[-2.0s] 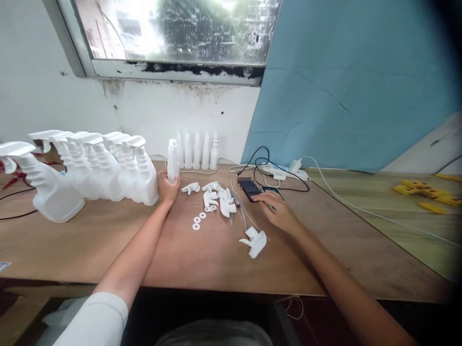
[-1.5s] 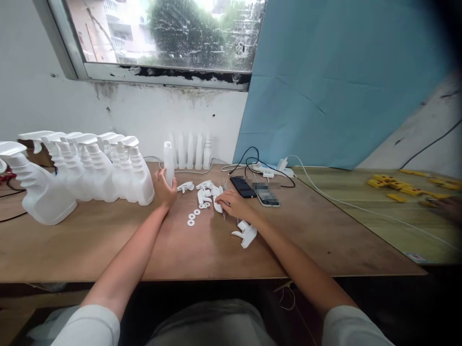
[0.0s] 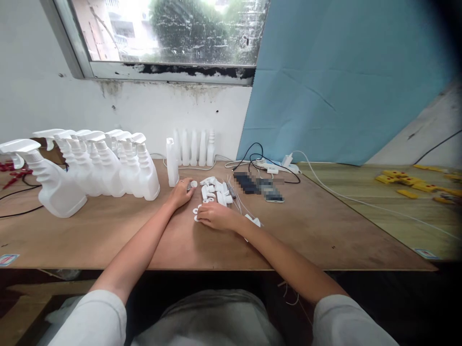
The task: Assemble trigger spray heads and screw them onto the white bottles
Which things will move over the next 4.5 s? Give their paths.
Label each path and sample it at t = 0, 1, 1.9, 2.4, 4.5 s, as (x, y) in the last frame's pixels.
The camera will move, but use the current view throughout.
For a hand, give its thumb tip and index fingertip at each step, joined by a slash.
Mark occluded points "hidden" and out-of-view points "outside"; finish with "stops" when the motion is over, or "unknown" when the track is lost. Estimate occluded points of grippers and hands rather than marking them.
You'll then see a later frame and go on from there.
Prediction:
white trigger spray head: (192, 185) (200, 198) (201, 199) (202, 199) (208, 213)
small white ring gasket: (196, 217) (207, 194) (205, 198) (207, 198) hidden
left hand: (194, 188)/(195, 181) (202, 203)/(205, 193) (206, 205)/(209, 194) (206, 206)/(209, 193) (212, 221)/(209, 212)
right hand: (198, 220)/(199, 221) (210, 195)/(208, 197) (211, 203)/(206, 204) (212, 204)/(205, 206) (215, 212)/(216, 214)

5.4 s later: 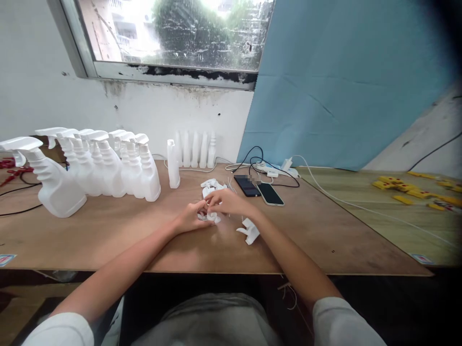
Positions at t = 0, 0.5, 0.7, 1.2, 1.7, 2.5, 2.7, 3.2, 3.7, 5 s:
thin translucent dip tube: hidden (241, 207) (242, 203) (239, 168) (229, 175) (216, 182) (233, 186) (220, 183) (227, 189) (207, 179)
left hand: (214, 223)/(209, 214) (215, 226)/(216, 213) (215, 227)/(218, 216) (216, 225)/(218, 215) (216, 225)/(218, 216) (216, 225)/(219, 214) (216, 224)/(219, 213) (216, 228)/(219, 220) (216, 225)/(220, 219) (214, 213)/(208, 202)
right hand: (211, 209)/(211, 212) (245, 216)/(249, 214) (246, 211)/(249, 210) (225, 194)/(225, 189) (220, 197)/(220, 195) (215, 207)/(214, 207) (217, 209)/(217, 211) (213, 213)/(214, 216) (213, 211)/(214, 213) (224, 215)/(204, 205)

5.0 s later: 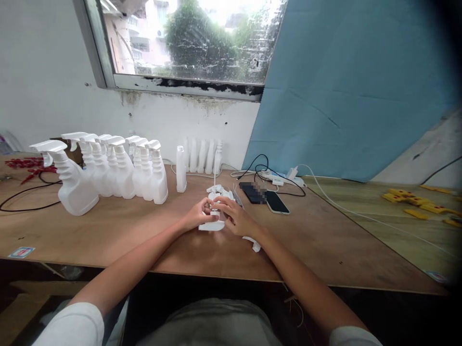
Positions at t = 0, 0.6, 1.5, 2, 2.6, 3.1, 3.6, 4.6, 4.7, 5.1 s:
white plastic bottle: (181, 170) (181, 170) (181, 167) (181, 168) (207, 180) (209, 180) (216, 186) (207, 224) (208, 219) (211, 212)
white trigger spray head: (212, 223) (209, 217) (220, 202) (232, 191) (314, 105) (307, 107) (224, 142) (219, 174) stops
thin translucent dip tube: (214, 185) (214, 180) (249, 170) (250, 163) (251, 152) (252, 156) hidden hidden hidden hidden
left hand: (220, 218)/(214, 208) (203, 196)/(212, 196) (190, 195)/(191, 183) (189, 190)/(188, 183) (196, 196)/(200, 194) (197, 196)/(200, 193) (211, 208)/(204, 198) (213, 201)/(225, 216) (210, 192)/(220, 197) (224, 166)/(224, 161)
right hand: (229, 220)/(211, 210) (220, 216)/(209, 205) (229, 208)/(223, 196) (234, 197)/(238, 186) (317, 125)/(298, 122) (307, 122)/(294, 126) (227, 149)/(222, 148) (224, 182)/(214, 177) stops

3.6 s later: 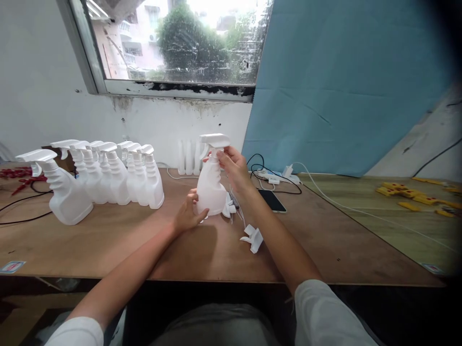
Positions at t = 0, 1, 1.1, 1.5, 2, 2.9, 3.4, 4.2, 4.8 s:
white plastic bottle: (211, 188) (200, 228) (201, 222) (203, 216) (203, 215) (204, 217) (202, 216) stops
white trigger spray head: (215, 143) (211, 176) (211, 175) (210, 173) (213, 175) (213, 177) (213, 175) (213, 176) (205, 171)
left hand: (207, 210)/(200, 200) (208, 203)/(220, 217) (204, 194)/(215, 199) (215, 168)/(215, 163) (211, 171)/(215, 168) (211, 171)/(215, 172) (212, 172)/(215, 174) (213, 173)/(216, 174) (205, 191)/(186, 153)
right hand: (218, 151)/(214, 149) (216, 184)/(207, 179) (216, 186)/(210, 180) (213, 185)/(207, 181) (205, 187)/(208, 175) (206, 188)/(207, 176) (209, 186)/(205, 182) (210, 187)/(205, 181) (205, 185)/(205, 175)

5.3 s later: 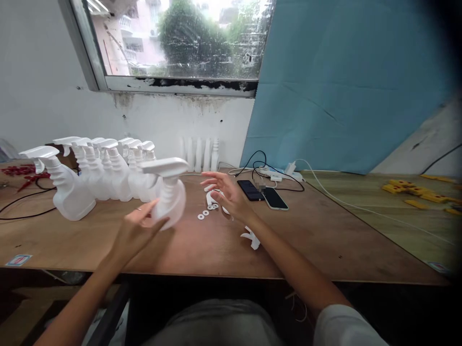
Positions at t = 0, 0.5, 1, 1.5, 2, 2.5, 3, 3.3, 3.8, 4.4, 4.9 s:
white plastic bottle: (169, 204) (90, 200) stops
white trigger spray head: (166, 168) (64, 160) (67, 156) stops
white trigger spray head: (211, 199) (211, 199) (211, 199) (211, 199) (211, 199) (211, 199) (209, 195) (208, 198) (202, 200) (200, 202) (199, 204)
small white ring gasket: (201, 216) (201, 216) (201, 216) (201, 216) (201, 216) (201, 216) (201, 217) (203, 218) (218, 196) (205, 197) hidden
left hand: (166, 218)/(160, 200) (98, 204)/(81, 197) (103, 205)/(77, 188) (196, 180)/(196, 176) (190, 170)/(189, 163) (211, 193)/(215, 189) (211, 201)/(212, 194) (210, 205)/(212, 194) (201, 201)/(206, 199) (198, 202)/(205, 202) (197, 202)/(203, 203)
right hand: (213, 193)/(208, 176) (235, 200)/(231, 198) (240, 202)/(235, 203) (238, 199)/(234, 202) (239, 204)/(234, 206) (229, 207)/(226, 211) (203, 218)/(200, 216) (205, 219)/(207, 222) (219, 194)/(216, 197) (208, 200)/(204, 200) (205, 200)/(204, 201)

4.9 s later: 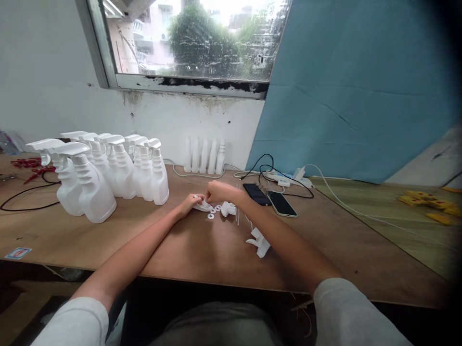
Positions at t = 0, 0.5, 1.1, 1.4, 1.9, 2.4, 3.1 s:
thin translucent dip tube: hidden hidden hidden hidden (245, 202) (249, 209) (244, 184)
right hand: (210, 201)/(209, 203) (203, 201)/(203, 203) (204, 203)/(206, 205) (202, 200)/(204, 204) (248, 202)/(251, 206) (249, 214)/(253, 215) (237, 195)/(237, 190)

